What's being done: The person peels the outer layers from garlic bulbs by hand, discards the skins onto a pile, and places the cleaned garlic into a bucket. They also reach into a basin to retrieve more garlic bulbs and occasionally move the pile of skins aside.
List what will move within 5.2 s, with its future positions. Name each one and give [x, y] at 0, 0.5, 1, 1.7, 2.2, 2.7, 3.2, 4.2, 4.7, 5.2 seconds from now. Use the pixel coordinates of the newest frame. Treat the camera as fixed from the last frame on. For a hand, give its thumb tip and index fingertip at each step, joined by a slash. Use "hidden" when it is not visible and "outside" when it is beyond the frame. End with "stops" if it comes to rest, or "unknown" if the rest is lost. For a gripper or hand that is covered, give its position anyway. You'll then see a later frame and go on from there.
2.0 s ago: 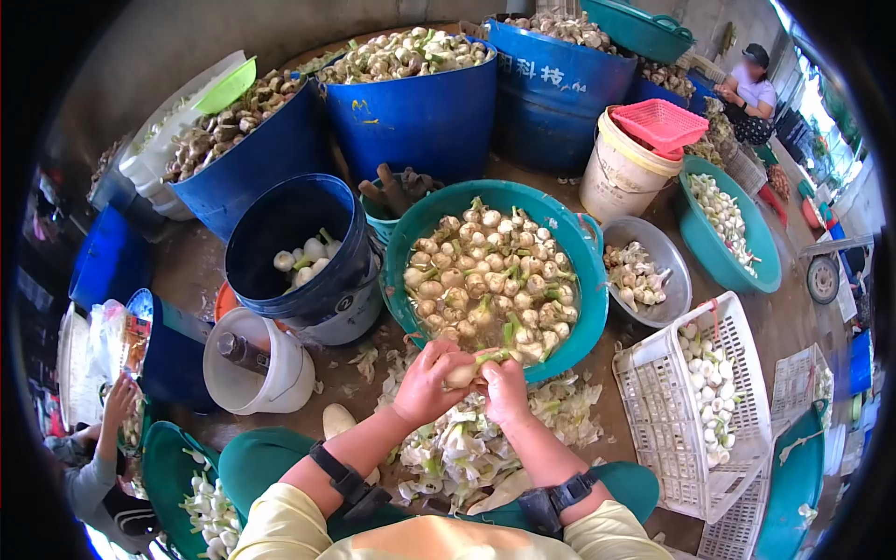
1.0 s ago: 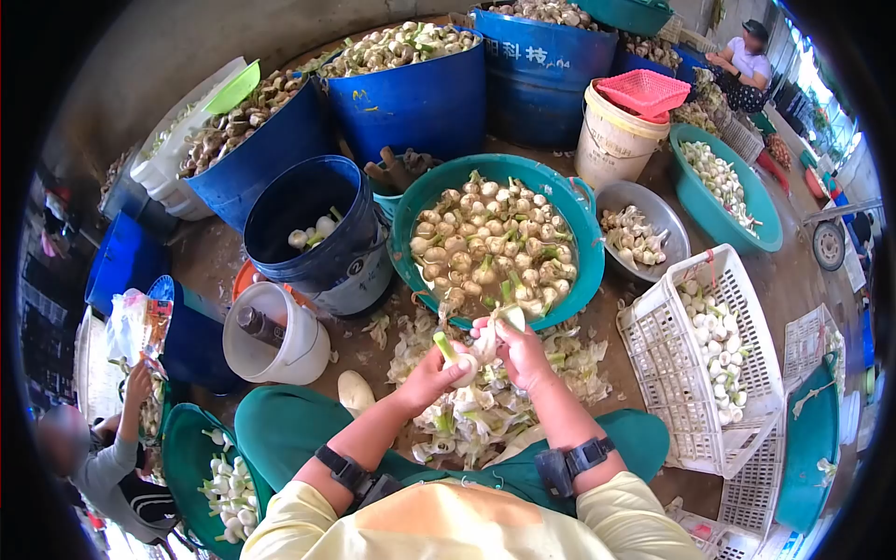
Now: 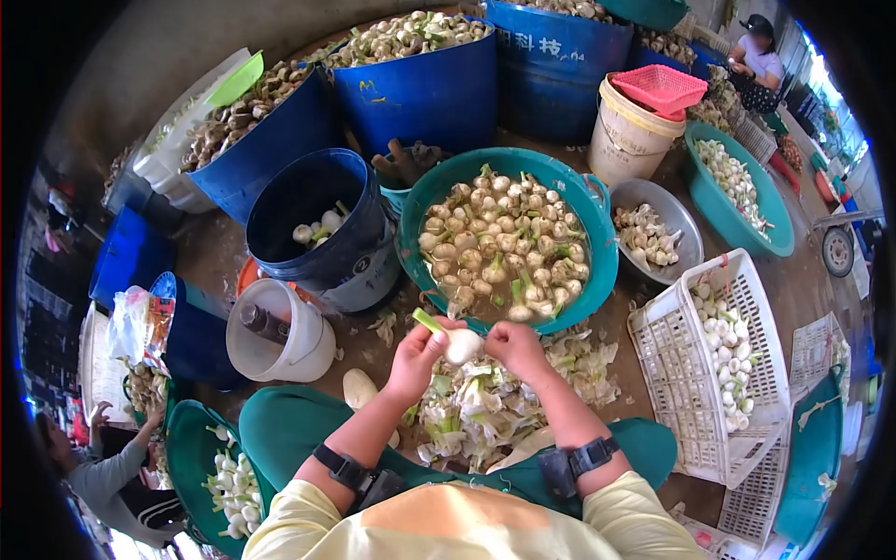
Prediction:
garlic bulb with green stem: [461, 344] [447, 320] [668, 243] hidden hidden hidden hidden hidden hidden hidden
garlic bulb with green stem: [519, 311] [519, 311] [519, 311] [476, 309] [465, 338] [454, 353] [463, 352] [438, 309] [345, 192] hidden
left hand: [442, 332]/[454, 324] [423, 310]/[432, 311] [460, 321]/[436, 293] [486, 338]/[455, 296] [456, 330]/[460, 328] [463, 349]/[458, 336] [481, 376]/[459, 320] [437, 307]/[438, 300] [308, 206]/[336, 191] [482, 322]/[467, 285]
right hand: [483, 350]/[488, 351] [480, 333]/[478, 342] [657, 237]/[628, 213] [489, 296]/[495, 306] [484, 321]/[475, 324] [471, 343]/[475, 337] [491, 344]/[495, 328] [450, 306]/[458, 304] [488, 306]/[479, 301] [480, 300]/[473, 290]

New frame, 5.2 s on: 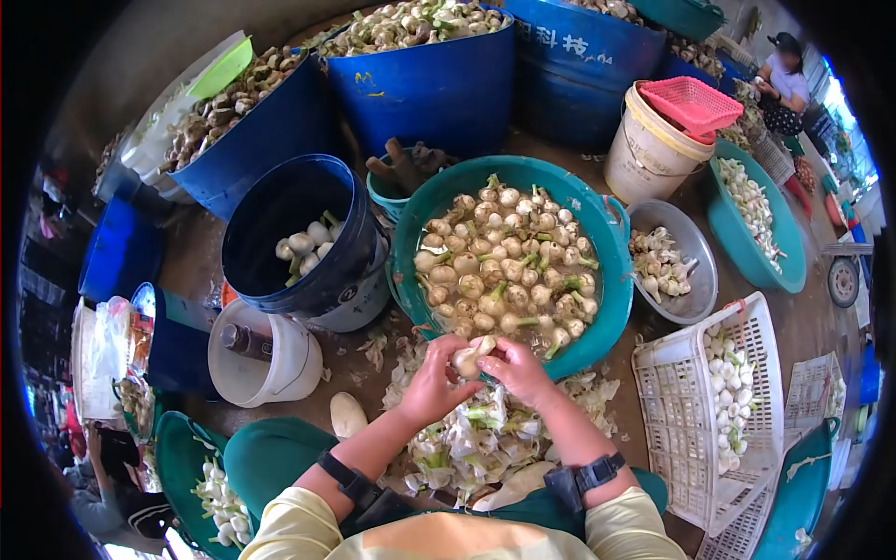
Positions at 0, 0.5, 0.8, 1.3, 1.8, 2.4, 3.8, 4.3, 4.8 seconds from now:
small garlic bulb: [469, 360] [461, 395] [458, 411] [465, 425] [458, 414] [453, 420] [467, 378] [788, 396] hidden
left hand: [480, 387]/[466, 345] [470, 415]/[454, 386] [466, 432]/[453, 401] [473, 445]/[462, 417] [433, 391]/[460, 398] [460, 420]/[468, 400] [464, 396]/[454, 362] [473, 392]/[465, 357] [480, 408]/[478, 360]
right hand: [480, 362]/[472, 346] [478, 391]/[475, 390] [483, 406]/[479, 407] [481, 418]/[475, 409] [477, 416]/[479, 404] [488, 409]/[483, 400] [493, 372]/[467, 369] [527, 322]/[525, 309] [495, 383]/[497, 384]

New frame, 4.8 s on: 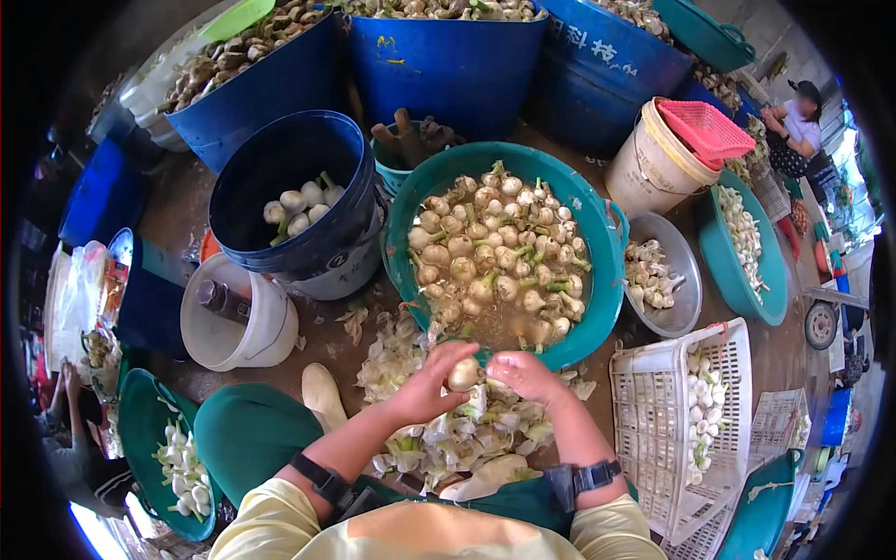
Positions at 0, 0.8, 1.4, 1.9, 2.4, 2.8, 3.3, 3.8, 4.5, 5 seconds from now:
garlic bulb with green stem: [463, 374] [452, 402] [455, 405] [450, 393] [450, 391] [464, 405] [436, 397] [425, 386] [333, 181] hidden
left hand: [470, 396]/[475, 346] [471, 429]/[457, 387] [476, 442]/[457, 395] [463, 409]/[452, 377] [459, 395]/[449, 366] [474, 430]/[464, 399] [427, 367]/[445, 376] [416, 351]/[431, 365] [306, 158]/[315, 163] [480, 382]/[486, 337]
right hand: [486, 371]/[487, 372] [476, 398]/[469, 388] [477, 399]/[476, 386] [478, 402]/[471, 385] [465, 400]/[458, 391] [498, 373]/[497, 363] [472, 391]/[465, 386] [452, 398]/[450, 372] [499, 322]/[496, 323] [490, 353]/[494, 346]

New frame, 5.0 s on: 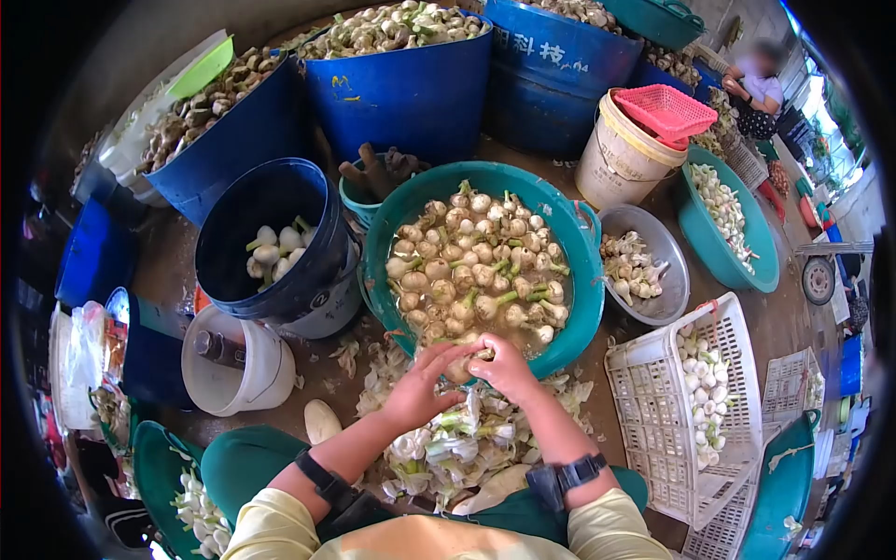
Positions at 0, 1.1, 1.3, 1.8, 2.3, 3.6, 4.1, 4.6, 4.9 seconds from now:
garlic bulb with green stem: [462, 367] [450, 430] [470, 424] [457, 448] [452, 437] [424, 437] [416, 419] [585, 320] [778, 367]
left hand: [462, 398]/[462, 354] [428, 398]/[447, 426] [459, 420]/[461, 401] [466, 439]/[464, 428] [467, 452]/[448, 399] [416, 405]/[425, 416] [400, 395]/[415, 401] [458, 415]/[429, 361] [445, 402]/[434, 368]
right hand: [471, 369]/[474, 362] [476, 426]/[465, 412] [472, 421]/[468, 409] [492, 409]/[491, 396] [464, 423]/[461, 406] [444, 436]/[445, 408] [441, 468]/[442, 458] [622, 315]/[590, 293] [516, 335]/[508, 323]

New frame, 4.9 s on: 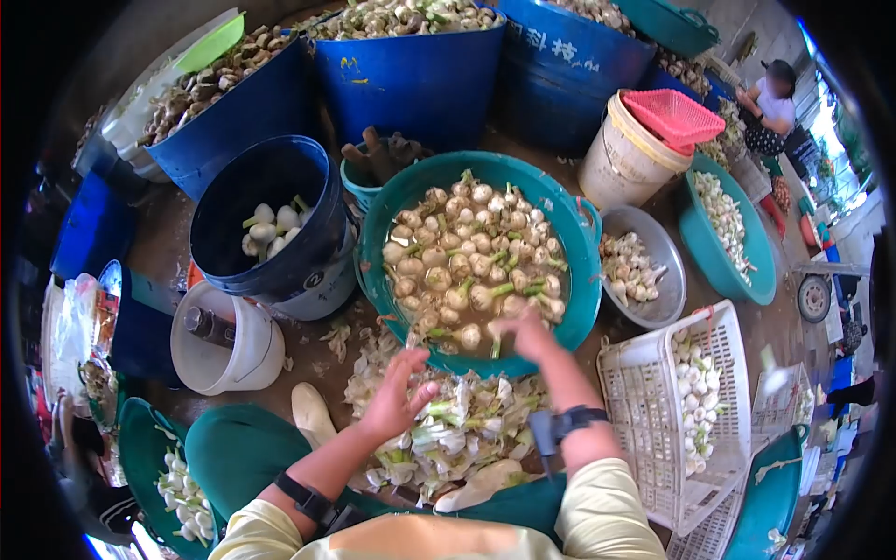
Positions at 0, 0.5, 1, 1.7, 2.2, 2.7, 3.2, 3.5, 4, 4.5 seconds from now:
garlic bulb with green stem: [498, 329] [435, 378] [432, 418] [438, 414] [449, 421] [382, 375] [394, 358] [664, 268] hidden hidden
garlic bulb with long green stem: [466, 336] [466, 336] [466, 336] [466, 336] [466, 336] [466, 336] [466, 336] [466, 336] [488, 341] [436, 406]
left hand: [436, 390]/[426, 354] [444, 402]/[434, 361] [441, 442]/[429, 408] [425, 400]/[428, 398] [445, 422]/[441, 401] [360, 354]/[391, 355] [371, 340]/[387, 333] [404, 349]/[388, 326] [412, 359]/[404, 339] [438, 420]/[430, 391]
right hand: [511, 328]/[503, 315] [446, 378]/[446, 365] [457, 412]/[450, 402] [448, 420]/[445, 414] [492, 379]/[482, 376] [427, 452]/[426, 437] [412, 432]/[406, 394] [648, 281]/[633, 249] [499, 335]/[500, 330] [453, 388]/[449, 390]

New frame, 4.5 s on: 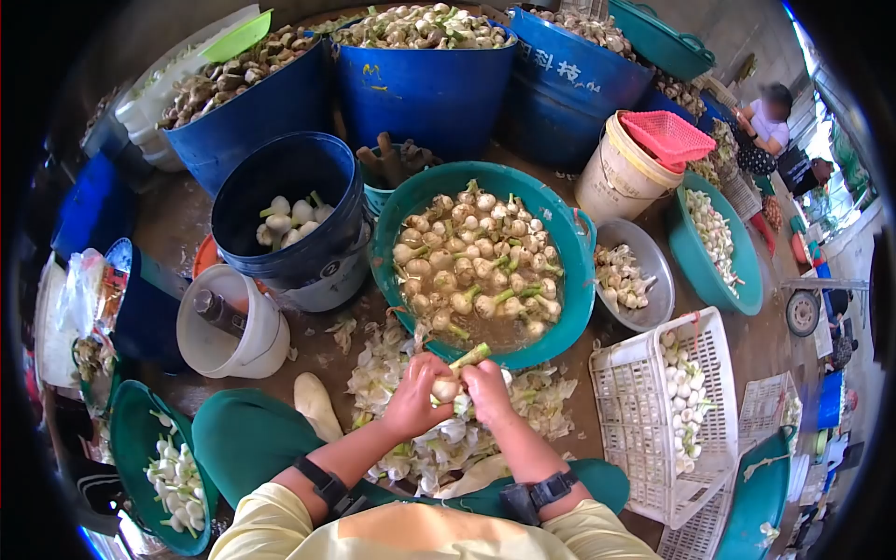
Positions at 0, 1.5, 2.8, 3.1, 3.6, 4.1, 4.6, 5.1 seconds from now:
garlic bulb with long green stem: [447, 386] [457, 413] [447, 373] [453, 378] [455, 401] [299, 164] hidden hidden
garlic bulb with green stem: hidden hidden hidden hidden hidden hidden [475, 332] [457, 393]
left hand: [449, 399]/[444, 370] [445, 425]/[463, 389] [449, 394]/[438, 355] [446, 397]/[446, 360] [443, 414]/[467, 363] [346, 255]/[340, 241] [445, 365]/[438, 320] [454, 413]/[459, 381]
right hand: [462, 371]/[458, 373] [546, 365]/[544, 352] [489, 378]/[490, 373] [487, 375]/[487, 372] [475, 389]/[475, 384] [508, 308]/[503, 305] [489, 339]/[489, 327] [472, 381]/[469, 385]

